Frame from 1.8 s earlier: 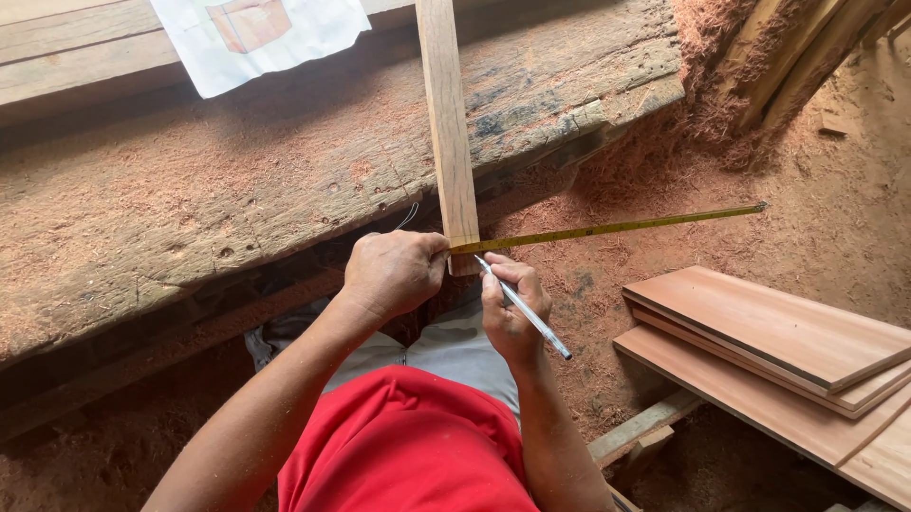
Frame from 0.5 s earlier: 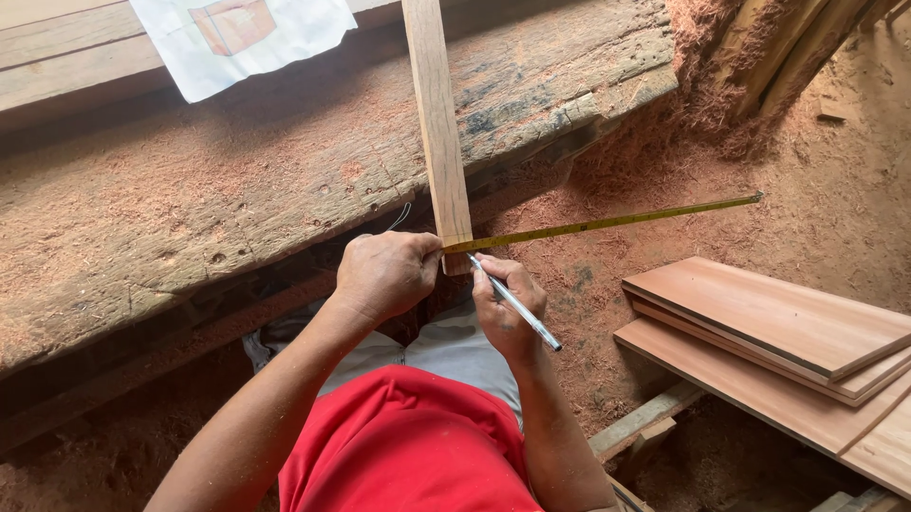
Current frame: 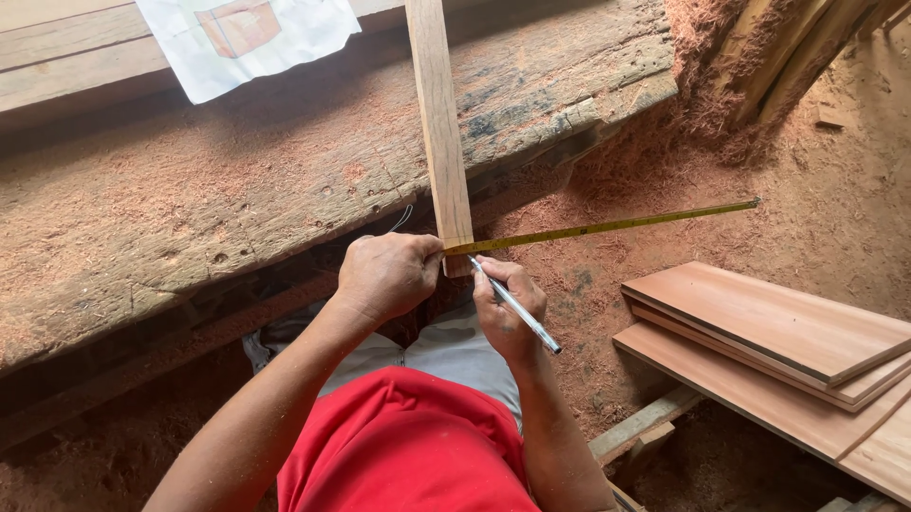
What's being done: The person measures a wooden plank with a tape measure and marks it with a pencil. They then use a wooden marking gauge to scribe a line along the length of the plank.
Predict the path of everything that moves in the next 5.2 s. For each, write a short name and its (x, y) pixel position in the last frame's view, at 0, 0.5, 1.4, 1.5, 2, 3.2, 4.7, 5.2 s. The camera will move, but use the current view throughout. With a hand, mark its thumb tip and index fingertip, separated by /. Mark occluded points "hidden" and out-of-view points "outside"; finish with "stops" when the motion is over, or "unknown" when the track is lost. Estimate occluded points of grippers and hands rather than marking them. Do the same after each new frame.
silver mechanical pencil: (515, 304) (527, 308) (508, 307) (509, 307) (506, 307) (534, 309) (522, 301) (505, 311)
right hand: (481, 272)/(487, 265) (493, 277)/(496, 272) (474, 277)/(477, 268) (472, 277)/(477, 268) (470, 276)/(475, 267) (499, 281)/(502, 274) (484, 276)/(489, 267) (481, 293)/(479, 291)

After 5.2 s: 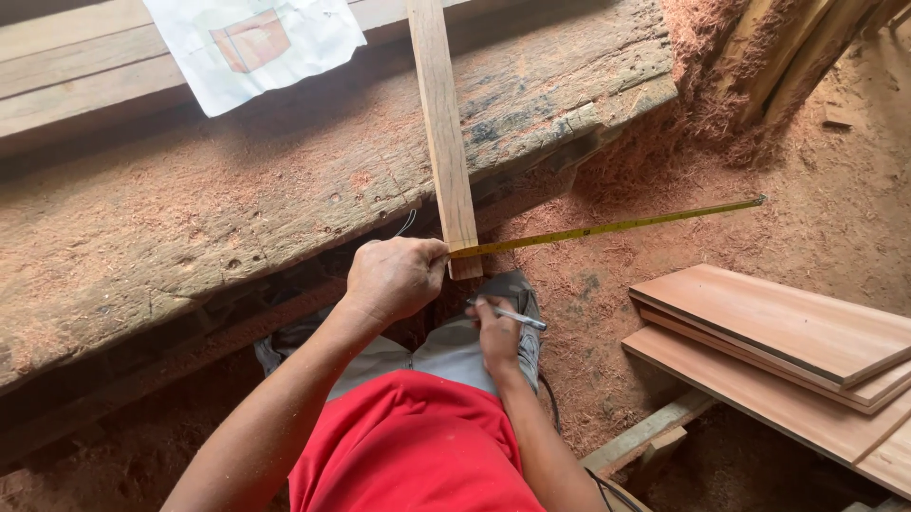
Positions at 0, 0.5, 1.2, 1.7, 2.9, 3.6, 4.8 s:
silver mechanical pencil: (510, 314) (506, 309) (505, 308) (507, 308) (529, 269) stops
right hand: (486, 297)/(484, 294) (474, 294)/(472, 291) (474, 293)/(473, 290) (476, 292)/(474, 289) (498, 245)/(501, 236) stops

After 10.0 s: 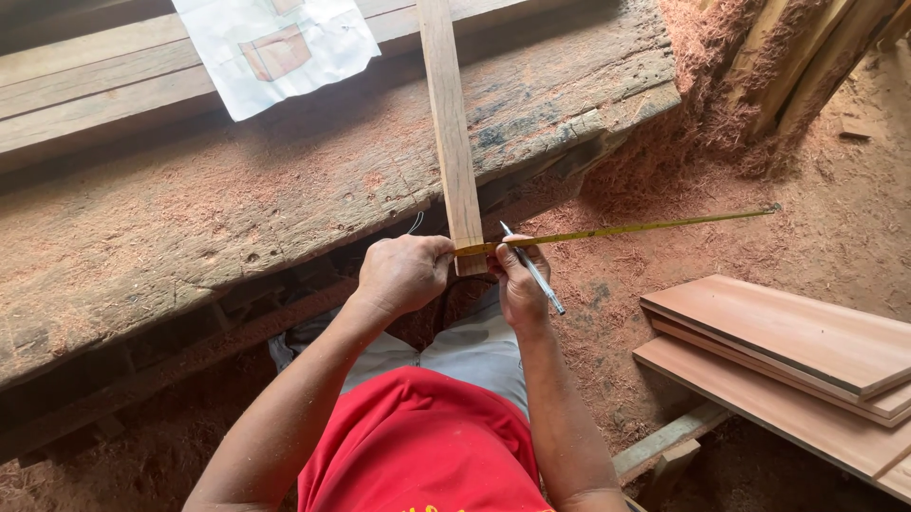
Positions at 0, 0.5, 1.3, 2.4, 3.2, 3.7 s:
tape measure with yellow blade: (606, 232) (607, 232) (611, 234) (465, 374) (2, 236) (116, 111)
silver mechanical pencil: (534, 269) (533, 270) (534, 271) (616, 349) (472, 376) (472, 355)
left hand: (451, 256)/(454, 252) (451, 256)/(453, 252) (450, 257)/(453, 253) (430, 414)/(411, 355) (11, 163)/(43, 180) (193, 91)/(178, 75)
right hand: (503, 247)/(505, 242) (502, 247)/(504, 243) (502, 249)/(505, 244) (568, 310)/(562, 307) (464, 341)/(463, 326) (465, 323)/(461, 312)

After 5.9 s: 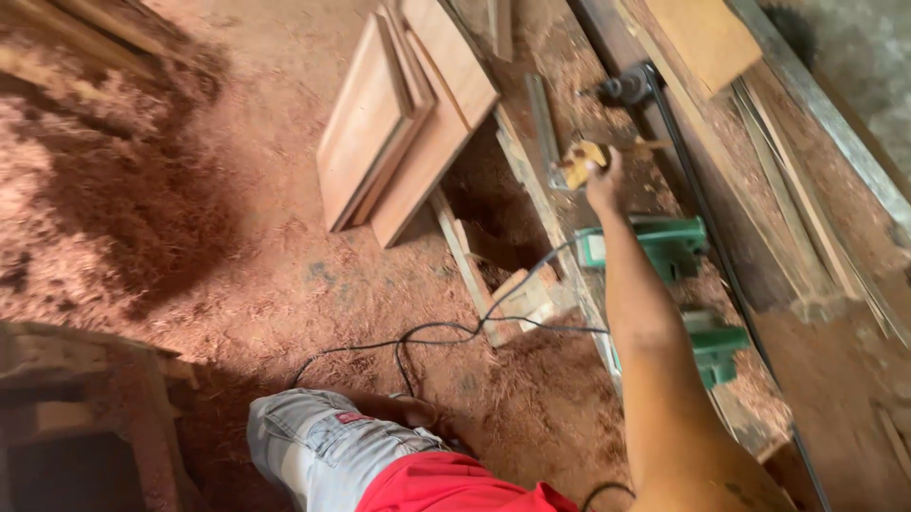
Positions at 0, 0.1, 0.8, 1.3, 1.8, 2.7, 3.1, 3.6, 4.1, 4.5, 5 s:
wooden marking gauge: (584, 164) (578, 157) outside outside outside outside outside outside outside outside outside
right hand: (593, 158)/(616, 141) (583, 155)/(594, 138) outside outside outside outside outside/(75, 502) outside (146, 378)/(105, 297) (104, 313)/(20, 256) (48, 314)/outside

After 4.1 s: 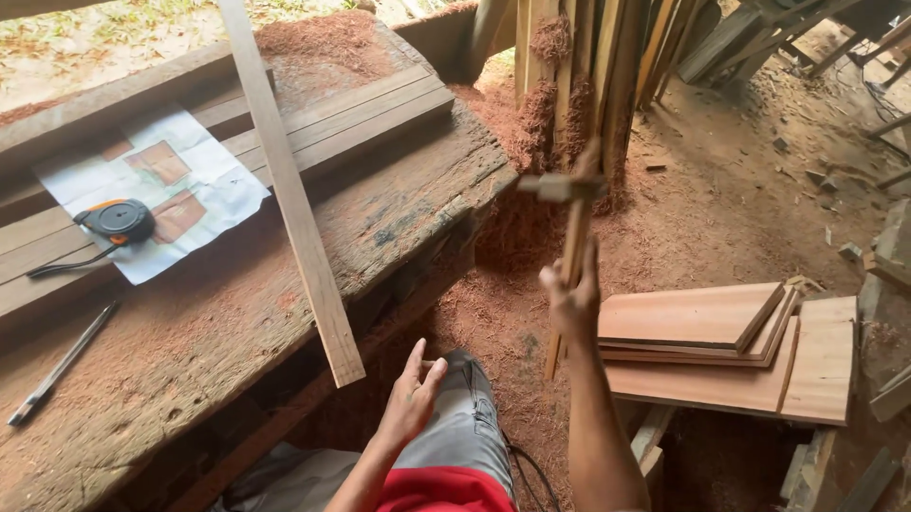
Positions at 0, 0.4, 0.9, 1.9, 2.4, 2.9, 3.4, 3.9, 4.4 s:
wooden marking gauge: (575, 193) (511, 183) (533, 144) (457, 301) (411, 362) (388, 358) (384, 361) (412, 354) (488, 272)
left hand: (439, 364)/(417, 340) (432, 365)/(409, 340) (435, 360)/(414, 336) (411, 361)/(392, 319) (335, 342)/(397, 322) (317, 358)/(357, 323) (324, 366)/(359, 327) (351, 368)/(376, 325) (241, 327)/(193, 311)
right hand: (542, 276)/(576, 236) (529, 237)/(545, 192) (530, 217)/(555, 172) (511, 349)/(506, 305) (481, 368)/(463, 335) (407, 418)/(439, 339) (367, 402)/(394, 335) (404, 381)/(423, 332) (471, 280)/(487, 262)

